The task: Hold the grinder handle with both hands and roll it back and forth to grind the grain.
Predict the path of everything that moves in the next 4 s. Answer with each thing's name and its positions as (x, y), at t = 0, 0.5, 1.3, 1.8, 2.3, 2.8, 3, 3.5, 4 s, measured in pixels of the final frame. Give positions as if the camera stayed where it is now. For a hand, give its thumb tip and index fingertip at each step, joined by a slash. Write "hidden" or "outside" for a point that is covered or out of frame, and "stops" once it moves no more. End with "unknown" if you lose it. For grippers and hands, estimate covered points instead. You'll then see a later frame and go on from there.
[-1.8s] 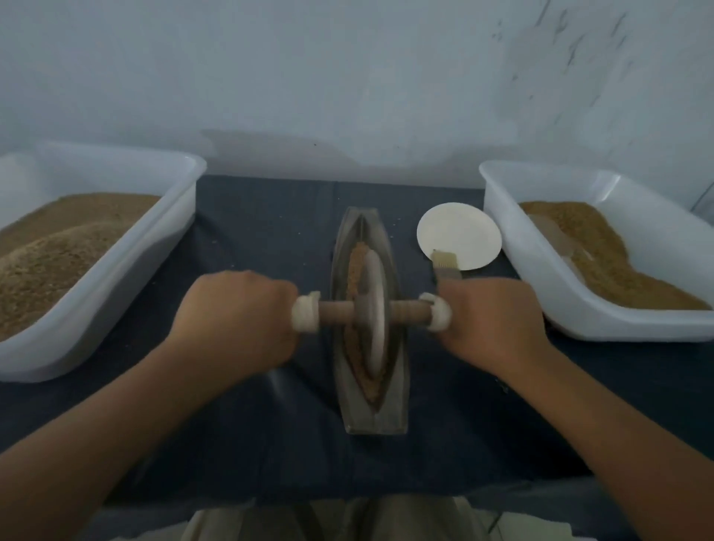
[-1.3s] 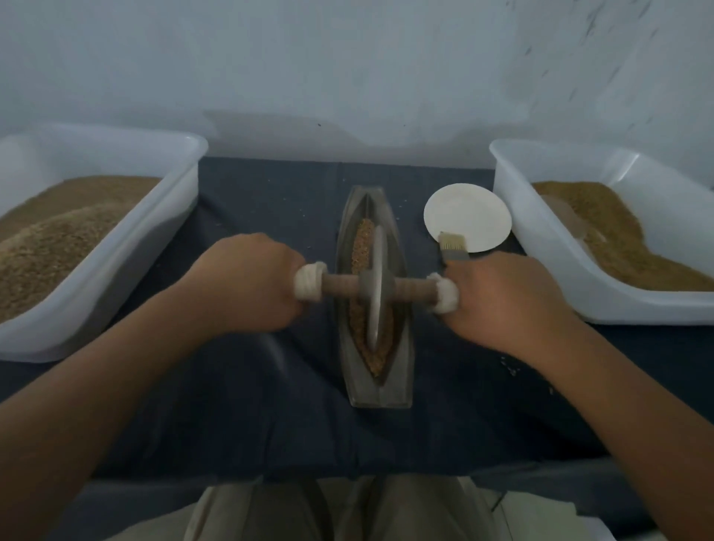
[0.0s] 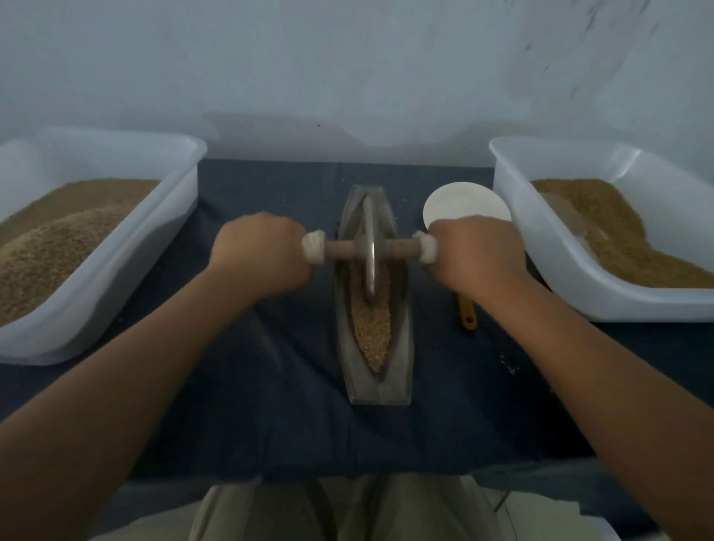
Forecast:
metal grinding wheel with wooden handle: (369, 248) (376, 265) (366, 234) (377, 226) (371, 223) (361, 222) (373, 258) (373, 237) (362, 227)
left hand: (307, 256)/(283, 263) (308, 270)/(282, 274) (308, 248)/(293, 251) (316, 231)/(298, 229) (312, 233)/(296, 234) (311, 238)/(294, 242) (302, 274)/(287, 274) (309, 255)/(293, 251) (309, 247)/(294, 250)
right hand: (422, 240)/(442, 258) (426, 263)/(453, 281) (422, 229)/(436, 240) (422, 225)/(439, 246) (421, 218)/(436, 237) (428, 222)/(438, 228) (429, 259)/(451, 267) (421, 233)/(445, 250) (429, 226)/(439, 232)

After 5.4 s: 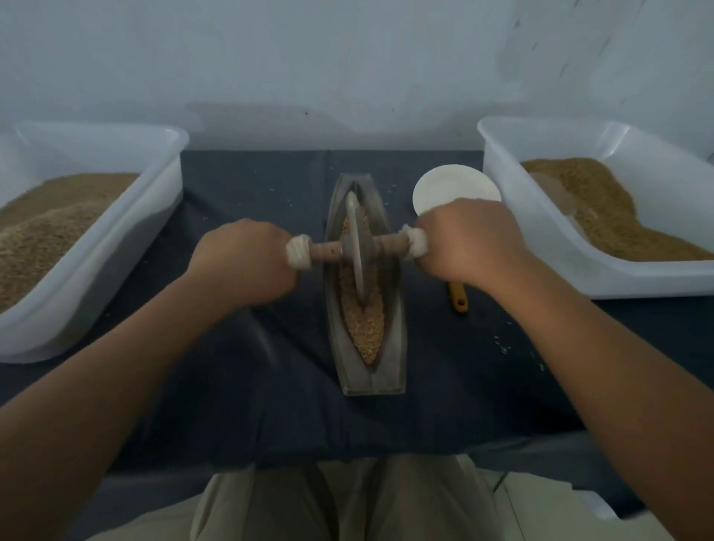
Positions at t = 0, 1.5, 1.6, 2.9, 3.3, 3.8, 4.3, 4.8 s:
metal grinding wheel with wooden handle: (357, 249) (370, 268) (361, 235) (369, 269) (358, 237) (357, 215) (365, 208) (363, 230)
left hand: (292, 262)/(271, 271) (290, 286)/(272, 283) (300, 247)/(282, 247) (288, 282)/(268, 281) (295, 255)/(278, 260) (300, 232)/(283, 232) (305, 219)/(289, 221) (300, 240)/(280, 244)
right hand: (419, 246)/(435, 254) (425, 280)/(449, 286) (416, 238)/(433, 249) (428, 290)/(445, 293) (418, 242)/(430, 246) (413, 218)/(420, 222) (421, 216)/(438, 228) (421, 232)/(439, 243)

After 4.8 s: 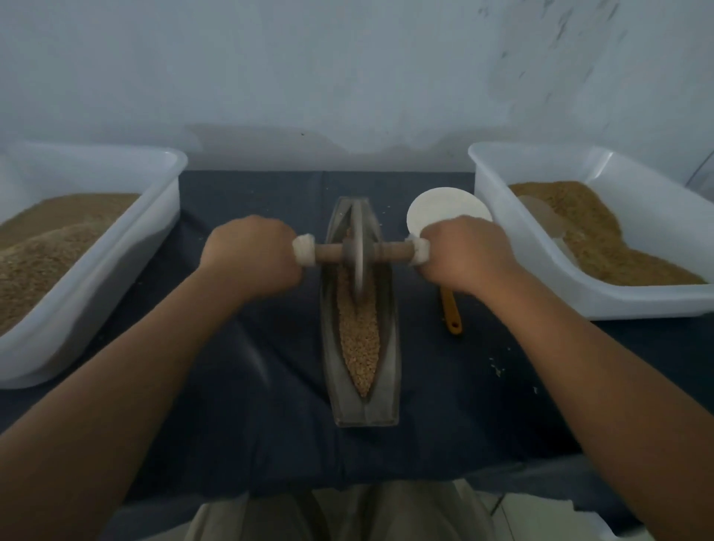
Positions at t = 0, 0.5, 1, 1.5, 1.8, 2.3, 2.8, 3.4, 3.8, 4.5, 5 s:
metal grinding wheel with wooden handle: (358, 251) (357, 285) (370, 310) (355, 292) (362, 251) (354, 272) (362, 284) (360, 270) (355, 309) (364, 292) (360, 306)
left hand: (297, 261)/(276, 265) (286, 304)/(266, 305) (279, 322)/(259, 321) (277, 324)/(258, 318) (298, 259)/(280, 260) (287, 290)/(265, 293) (286, 295)/(264, 295) (294, 275)/(270, 279) (275, 334)/(267, 329) (287, 300)/(265, 302) (281, 314)/(263, 315)
right hand: (415, 253)/(433, 264) (420, 286)/(444, 292) (441, 323)/(465, 330) (426, 295)/(447, 297) (414, 252)/(432, 264) (412, 267)/(433, 273) (420, 290)/(442, 295) (414, 272)/(438, 282) (437, 320)/(460, 319) (432, 311)/(448, 308) (439, 329)/(457, 326)

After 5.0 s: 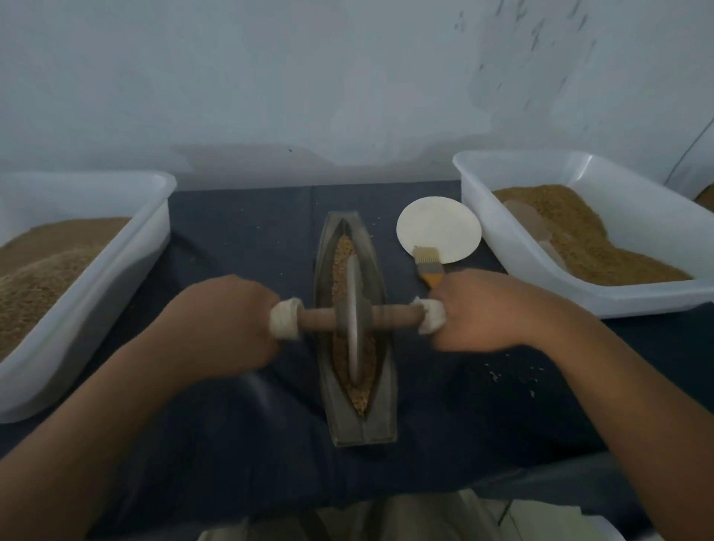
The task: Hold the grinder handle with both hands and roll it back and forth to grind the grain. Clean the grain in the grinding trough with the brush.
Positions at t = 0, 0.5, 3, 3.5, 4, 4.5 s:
metal grinding wheel with wooden handle: (354, 318) (346, 304) (337, 296) (330, 292) (330, 293) (324, 284)
orange-handled brush: (432, 276) (432, 276) (423, 221) (355, 244) (363, 233) (358, 234)
left hand: (275, 330)/(256, 332) (272, 329)/(252, 328) (287, 315)/(269, 331) (285, 310)/(267, 325) (285, 312)/(270, 319) (281, 308)/(272, 311)
right hand: (433, 337)/(451, 333) (424, 316)/(439, 313) (431, 225)/(430, 237) (366, 224)/(378, 239) (376, 211)/(387, 229) (370, 247)/(375, 238)

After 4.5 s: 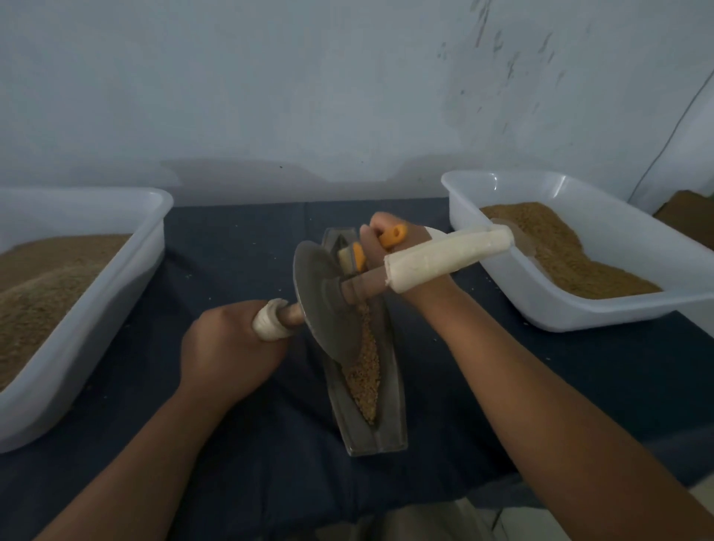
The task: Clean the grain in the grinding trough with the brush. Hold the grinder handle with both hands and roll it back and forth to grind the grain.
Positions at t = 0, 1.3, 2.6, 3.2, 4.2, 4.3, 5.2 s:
metal grinding wheel with wooden handle: (327, 301) (316, 278) (322, 283) (325, 285) (346, 304) (345, 307) (363, 324)
orange-handled brush: (363, 253) (389, 313) (403, 320) (498, 271) (429, 272) stops
left hand: (285, 326)/(277, 329) (276, 315)/(260, 332) (275, 311)/(260, 336) (276, 313)/(263, 337) (290, 313)/(264, 344) (290, 313)/(264, 340) (289, 333)/(265, 337)
right hand: (369, 264)/(373, 255) (361, 284)/(389, 311) (386, 287)/(404, 316) (514, 246)/(493, 255) (404, 300)/(413, 285) (406, 301)/(424, 297) (415, 330)/(437, 329)

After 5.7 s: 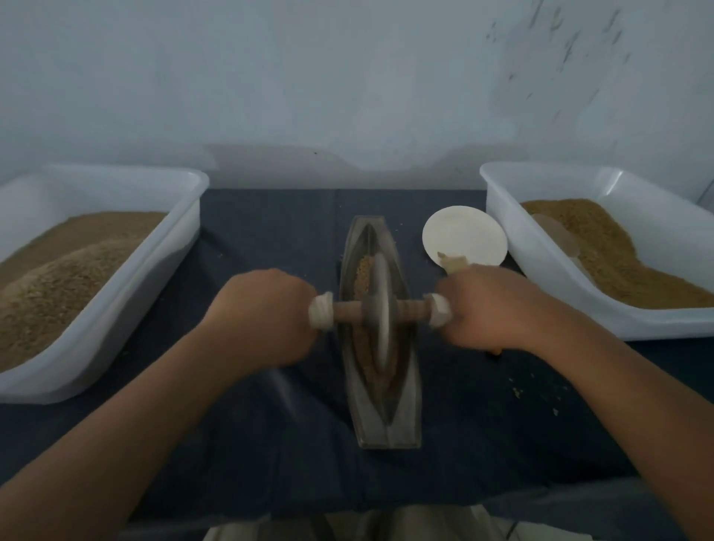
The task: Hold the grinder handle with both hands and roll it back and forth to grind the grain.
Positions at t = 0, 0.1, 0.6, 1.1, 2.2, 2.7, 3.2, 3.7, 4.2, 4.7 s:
metal grinding wheel with wooden handle: (382, 311) (382, 312) (386, 317) (372, 300) (387, 321) (384, 313) (381, 303) (376, 285) (371, 268) (378, 266)
left hand: (307, 322)/(284, 321) (307, 325)/(285, 322) (305, 324)/(290, 323) (315, 317)/(292, 320) (308, 327)/(285, 326) (312, 319)/(290, 321) (310, 309)/(291, 312) (314, 290)/(296, 292) (315, 279)/(297, 284) (322, 269)/(306, 271)
right hand: (437, 324)/(455, 326) (437, 326)/(456, 328) (439, 327)/(464, 326) (435, 305)/(451, 308) (447, 337)/(466, 339) (446, 331)/(462, 332) (437, 318)/(460, 321) (431, 293)/(449, 300) (426, 271)/(442, 275) (428, 278)/(442, 286)

